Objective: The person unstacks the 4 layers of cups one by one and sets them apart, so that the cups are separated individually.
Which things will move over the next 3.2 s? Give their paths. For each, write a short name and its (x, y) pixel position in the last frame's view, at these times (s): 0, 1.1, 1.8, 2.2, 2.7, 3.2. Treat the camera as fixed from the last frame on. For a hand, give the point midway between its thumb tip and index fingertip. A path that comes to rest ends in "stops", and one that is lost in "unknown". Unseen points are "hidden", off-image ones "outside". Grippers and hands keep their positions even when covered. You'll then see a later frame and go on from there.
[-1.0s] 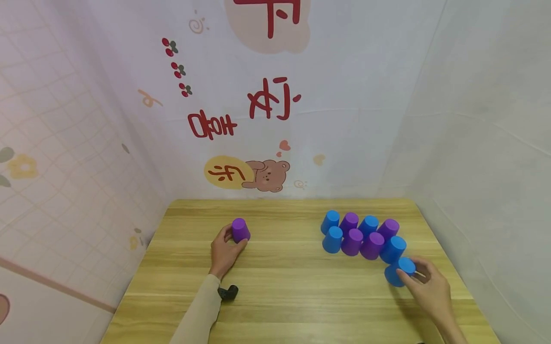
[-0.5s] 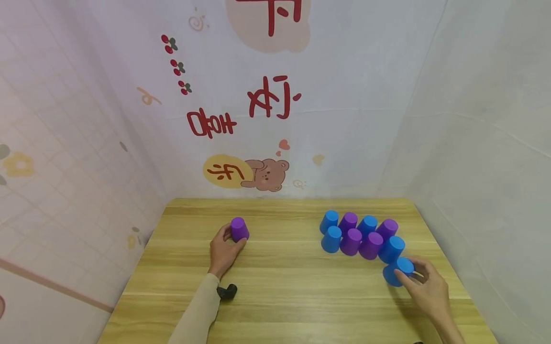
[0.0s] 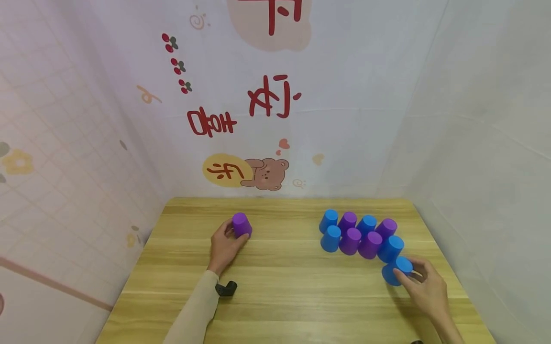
purple plastic cup: (242, 226) (313, 250) (361, 265) (369, 263) (375, 265) (374, 264)
left hand: (240, 229) (316, 253) (362, 269) (371, 267) (378, 268) (377, 267)

